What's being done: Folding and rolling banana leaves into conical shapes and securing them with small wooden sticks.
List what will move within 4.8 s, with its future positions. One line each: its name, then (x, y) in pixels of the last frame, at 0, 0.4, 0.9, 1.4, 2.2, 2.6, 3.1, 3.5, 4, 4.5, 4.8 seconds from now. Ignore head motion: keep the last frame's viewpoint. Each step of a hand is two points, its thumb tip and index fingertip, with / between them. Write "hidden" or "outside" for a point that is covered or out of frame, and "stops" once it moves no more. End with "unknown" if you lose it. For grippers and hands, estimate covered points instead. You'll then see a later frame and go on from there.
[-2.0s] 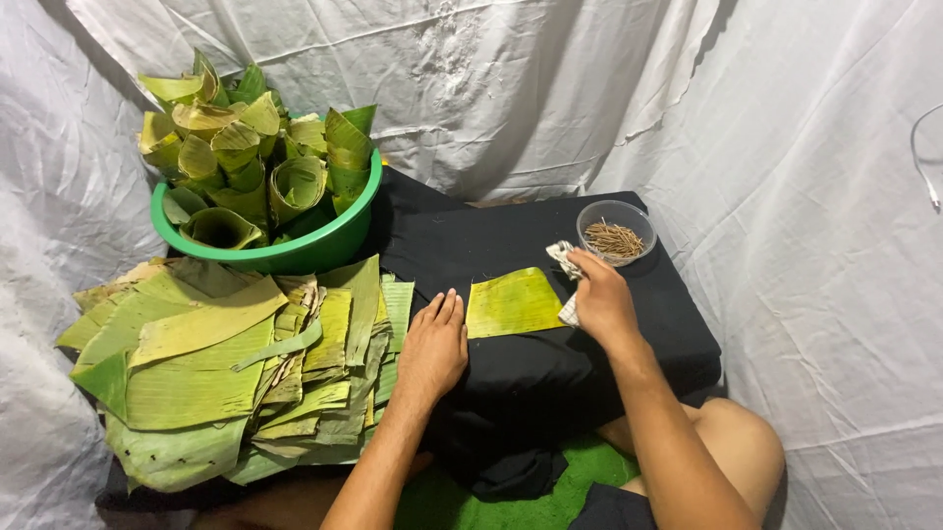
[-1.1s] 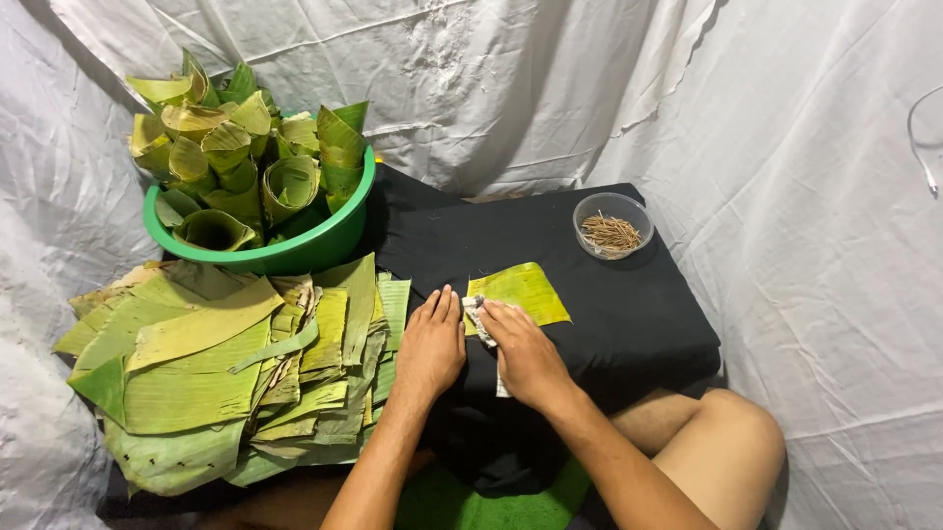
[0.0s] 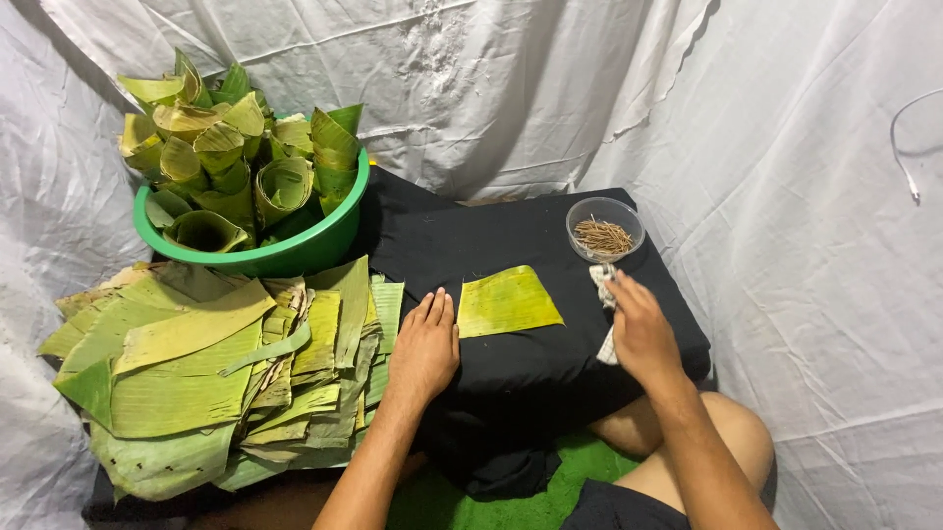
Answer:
small yellow-green banana leaf piece: (507, 302) (507, 302) (505, 297) (510, 294) (505, 287) (500, 300) (517, 334) (492, 308) (497, 329) (486, 283) (498, 316)
white checkered cloth: (606, 306) (600, 311) (642, 300) stops
left hand: (454, 327)/(447, 298) (460, 335)/(465, 296) (468, 333)/(478, 314) (469, 287)/(464, 278) (486, 298)/(472, 279) (473, 302)/(465, 286) (484, 318)/(487, 305) (477, 311)/(473, 295) (484, 313)/(482, 302) (478, 300)/(461, 281) (480, 312)/(470, 291)
right hand: (624, 312)/(606, 283) (594, 315)/(589, 288) (550, 325)/(541, 316) (543, 268)/(537, 257) (539, 277)/(543, 269) (528, 293)/(526, 280) (508, 300)/(500, 283) (511, 290)/(509, 267) (518, 300)/(509, 284) (523, 288)/(528, 282) (518, 294)/(513, 280)

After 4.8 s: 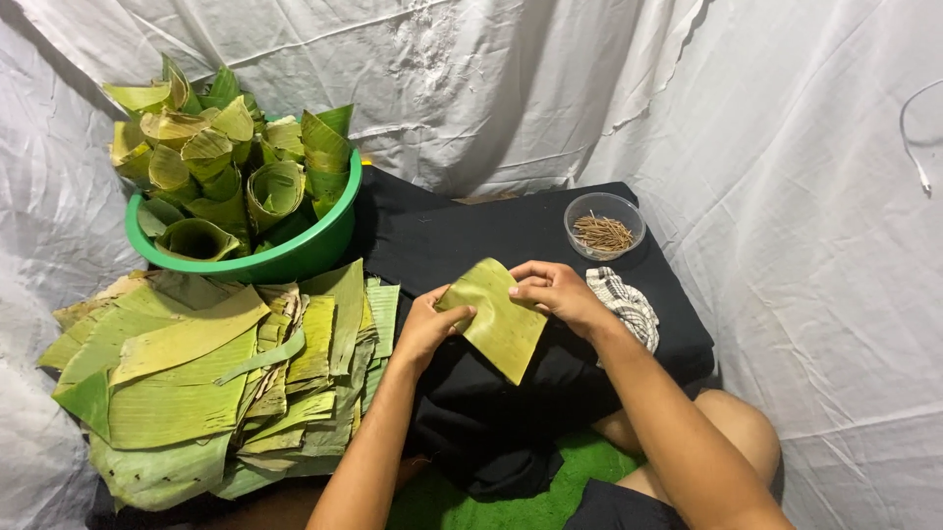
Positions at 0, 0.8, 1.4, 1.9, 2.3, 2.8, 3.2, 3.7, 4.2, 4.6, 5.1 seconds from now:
small yellow-green banana leaf piece: (497, 317) (491, 310) (499, 321) (494, 314) (488, 296) (492, 291) (489, 294) (480, 279) (485, 267) (496, 270) (477, 266)
left hand: (478, 312)/(468, 291) (476, 314)/(472, 289) (471, 304)/(477, 296) (472, 296)/(474, 289) (465, 287)/(464, 273) (461, 289)/(460, 272) (458, 290)/(461, 279) (447, 286)/(446, 274) (472, 299)/(463, 293) (488, 312)/(481, 302) (482, 312)/(481, 302)
right hand: (516, 294)/(511, 280) (510, 294)/(507, 278) (524, 286)/(511, 277) (530, 285)/(503, 275) (503, 289)/(512, 268) (509, 294)/(510, 281) (516, 292)/(498, 298) (503, 296)/(497, 290) (514, 269)/(511, 270) (517, 272)/(513, 269) (499, 298)/(499, 276)

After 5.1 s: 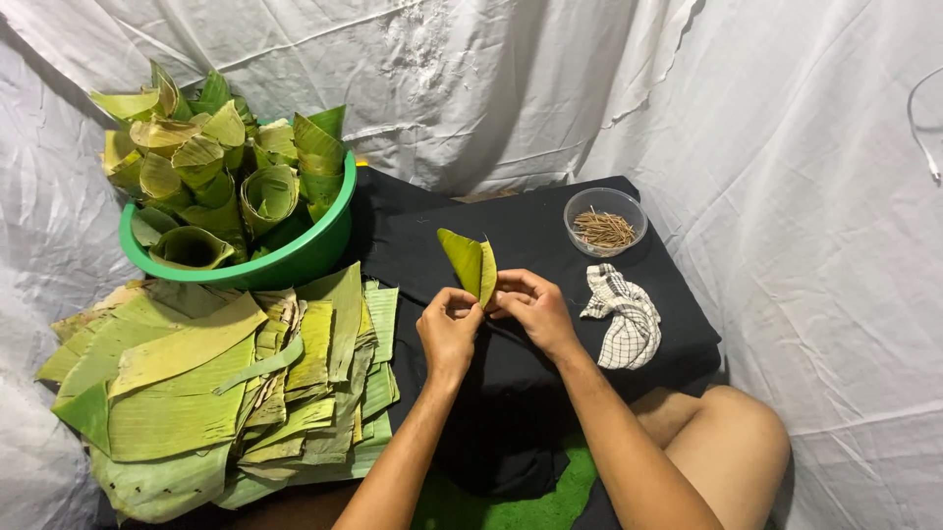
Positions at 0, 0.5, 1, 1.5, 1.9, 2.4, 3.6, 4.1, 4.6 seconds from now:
small yellow-green banana leaf piece: (470, 266) (479, 263) (463, 277) (471, 284) (468, 297) (474, 285) stops
left hand: (477, 313)/(476, 303) (486, 316)/(479, 306) (483, 311)/(486, 302) (459, 284)/(459, 282) (452, 286)/(455, 289) (465, 291)/(457, 290) (461, 295)/(454, 286) (474, 306)/(467, 297) (472, 303)/(462, 283)

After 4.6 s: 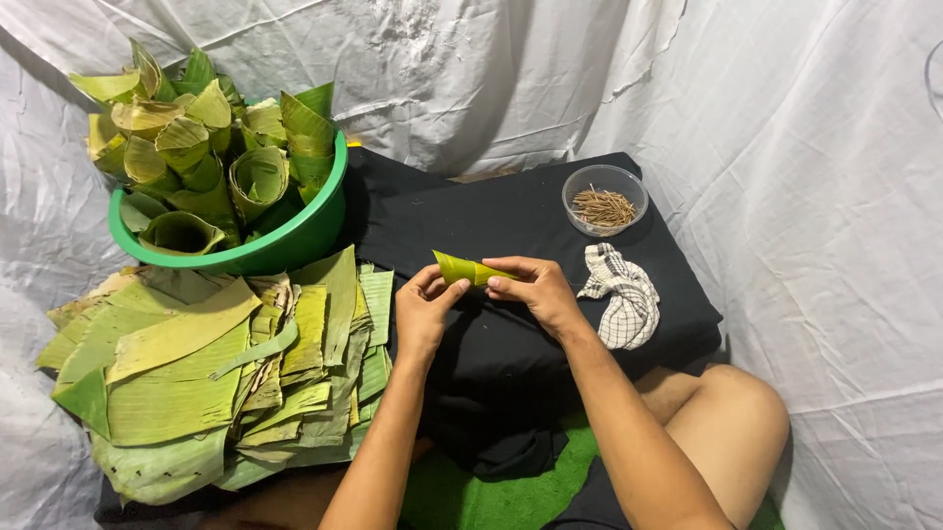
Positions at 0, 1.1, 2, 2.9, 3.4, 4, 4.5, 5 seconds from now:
small yellow-green banana leaf piece: (467, 271) (466, 270) (476, 274) (483, 280) (579, 236) (587, 234) (576, 234) (578, 233)
left hand: (469, 284)/(459, 264) (462, 275)/(451, 273) (468, 282)/(467, 274) (502, 290)/(488, 280) (590, 242)/(576, 235) (604, 245)/(588, 233) (587, 241)/(573, 232) (589, 241)/(576, 233)
right hand: (489, 283)/(490, 260) (487, 285)/(487, 266) (499, 291)/(499, 268) (513, 294)/(514, 280) (609, 260)/(613, 238) (624, 244)/(621, 239) (626, 222)/(624, 236) (622, 221)/(625, 237)

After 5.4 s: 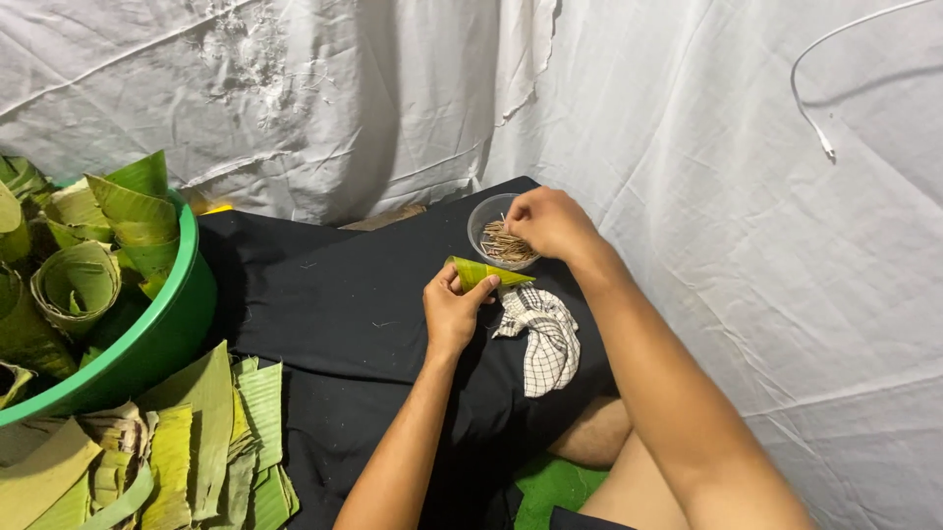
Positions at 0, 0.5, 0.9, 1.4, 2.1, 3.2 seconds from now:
small yellow-green banana leaf piece: (485, 274) (485, 276) (484, 277) (487, 275) (485, 266) (340, 360)
small wooden stick: hidden hidden hidden (510, 230) (507, 241) (366, 356)
left hand: (496, 280)/(483, 273) (495, 282)/(482, 274) (496, 283)/(481, 276) (495, 283)/(482, 276) (491, 271)/(476, 265) (352, 367)/(342, 358)
right hand: (514, 226)/(515, 232) (507, 241)/(509, 242) (501, 241)/(505, 240) (508, 229)/(507, 230) (513, 238)/(508, 229) (379, 354)/(378, 347)

